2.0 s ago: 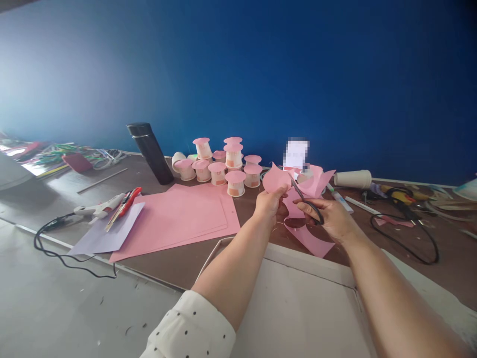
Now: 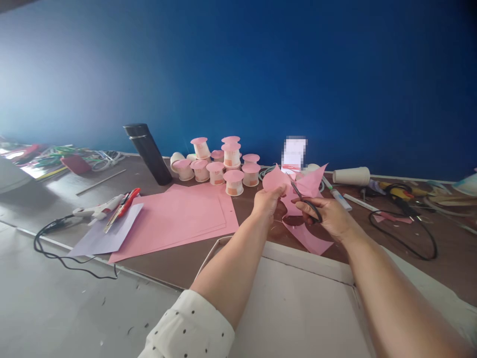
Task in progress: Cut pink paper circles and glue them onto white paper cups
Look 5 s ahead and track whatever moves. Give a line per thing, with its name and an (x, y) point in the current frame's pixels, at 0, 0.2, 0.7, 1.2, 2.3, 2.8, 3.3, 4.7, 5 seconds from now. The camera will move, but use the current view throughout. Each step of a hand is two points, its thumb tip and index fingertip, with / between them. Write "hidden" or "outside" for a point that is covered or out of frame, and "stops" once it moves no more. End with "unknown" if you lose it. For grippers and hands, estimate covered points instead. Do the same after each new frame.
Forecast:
pink paper sheet with cut-outs: (303, 204) (304, 204) (304, 203) (303, 204) (310, 198) (311, 198) (312, 196) hidden hidden
right hand: (296, 204)/(292, 203) (297, 203)/(293, 204) (298, 203)/(297, 210) (297, 202)/(296, 209) (296, 203)/(292, 207) (298, 202)/(298, 212) (298, 201)/(297, 212) (293, 202)/(289, 206) (293, 201)/(289, 206)

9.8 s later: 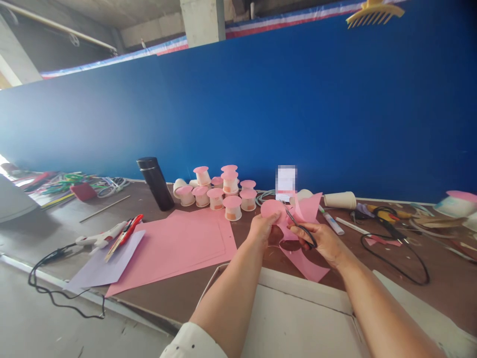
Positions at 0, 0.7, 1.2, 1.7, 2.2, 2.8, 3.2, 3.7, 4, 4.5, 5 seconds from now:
right hand: (290, 228)/(292, 236) (288, 227)/(287, 231) stops

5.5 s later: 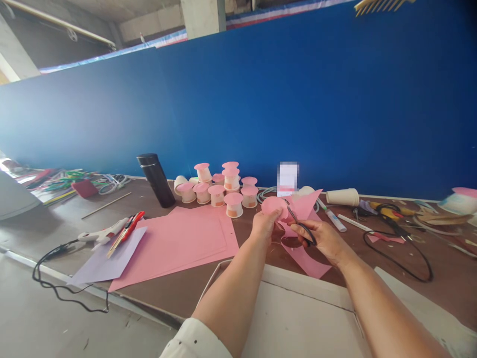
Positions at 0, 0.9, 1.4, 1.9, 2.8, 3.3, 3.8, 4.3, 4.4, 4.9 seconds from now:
right hand: (289, 226)/(287, 227) (290, 223)/(293, 233) (291, 223)/(289, 230) (289, 224)/(289, 232) (288, 226)/(289, 231) (290, 224)/(291, 234) stops

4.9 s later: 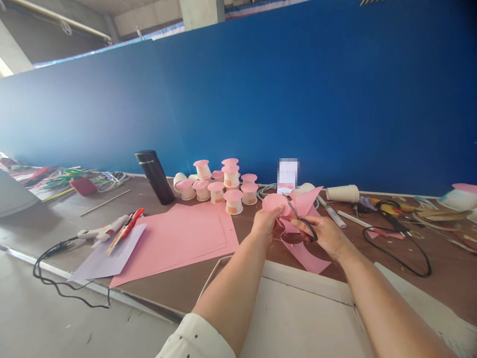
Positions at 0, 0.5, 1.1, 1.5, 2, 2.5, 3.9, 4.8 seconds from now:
black-handled scissors: (300, 219) (328, 208) (310, 224) (312, 213) (326, 210) (417, 218) hidden (326, 206)
pink paper circle: (275, 205) (279, 206) (284, 207) (291, 211) (286, 212) (275, 208) hidden (305, 213)
pink paper sheet with cut-outs: (305, 213) (303, 216) (306, 213) (309, 220) (309, 218) (379, 206) (386, 221) (386, 221)
right hand: (290, 221)/(293, 228) (316, 203)/(318, 213) (302, 213)/(306, 220) (301, 215)/(304, 215) (317, 213)/(316, 214) (387, 212)/(407, 198) unknown

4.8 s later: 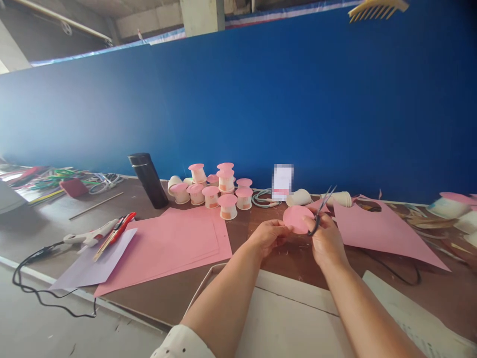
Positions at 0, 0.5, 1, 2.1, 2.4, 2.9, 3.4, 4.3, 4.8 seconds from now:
black-handled scissors: (318, 213) (301, 215) (303, 215) (304, 217) (300, 217) (298, 218) (294, 221) (289, 227) (290, 226)
pink paper circle: (298, 220) (286, 226) (286, 224) (286, 224) (283, 221) (281, 220) (272, 213) (266, 211) (265, 212)
left hand: (297, 226)/(286, 229) (288, 217)/(283, 220) (282, 212)/(286, 215) (284, 219)/(282, 219) (285, 216)/(285, 214) (286, 216)/(284, 214) (279, 212)/(276, 209) (274, 210)/(272, 207) (275, 211)/(275, 208)
right hand: (303, 215)/(304, 208) (286, 221)/(289, 213) (288, 221)/(290, 213) (290, 223)/(292, 212) (287, 223)/(289, 213) (284, 224)/(287, 213) (287, 221)/(283, 222) (284, 229)/(278, 228) (284, 228)/(278, 224)

